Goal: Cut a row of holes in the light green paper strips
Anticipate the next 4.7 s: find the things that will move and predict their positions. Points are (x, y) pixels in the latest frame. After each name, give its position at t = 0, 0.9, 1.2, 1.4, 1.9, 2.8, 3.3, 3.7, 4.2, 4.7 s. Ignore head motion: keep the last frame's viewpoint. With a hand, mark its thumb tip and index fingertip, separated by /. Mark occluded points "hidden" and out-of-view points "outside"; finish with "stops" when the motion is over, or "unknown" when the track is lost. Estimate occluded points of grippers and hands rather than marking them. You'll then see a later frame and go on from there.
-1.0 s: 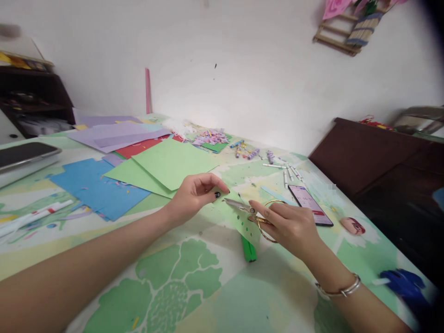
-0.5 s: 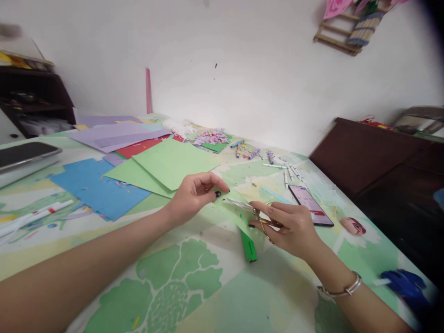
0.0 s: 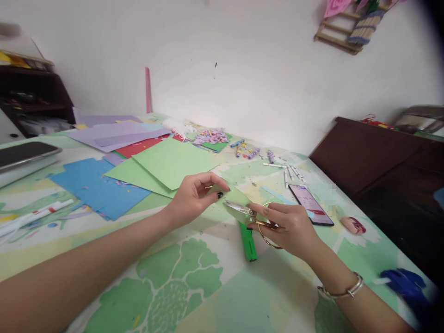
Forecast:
gold-handled scissors: (253, 215) (250, 212) (248, 210) (248, 210) (250, 210) (254, 207) (267, 209) (265, 216) (265, 216) (265, 212)
light green paper strip with holes: (235, 205) (234, 204) (233, 202) (233, 202) (233, 202) (237, 203) (246, 201) (246, 215) stops
left hand: (222, 196)/(229, 191) (225, 191)/(225, 186) (225, 189)/(224, 184) (224, 189)/(223, 184) (223, 188)/(223, 185) (224, 189)/(224, 186) (224, 184)/(222, 182) (225, 186)/(221, 182) (225, 190)/(226, 185) (225, 191)/(226, 186)
right hand: (254, 222)/(249, 208) (251, 219)/(249, 208) (251, 219)/(250, 206) (251, 218)/(250, 205) (250, 218)/(250, 205) (251, 216)/(253, 202) (255, 217)/(256, 220) (252, 226)/(257, 232) (252, 226)/(256, 233) (252, 222)/(253, 228)

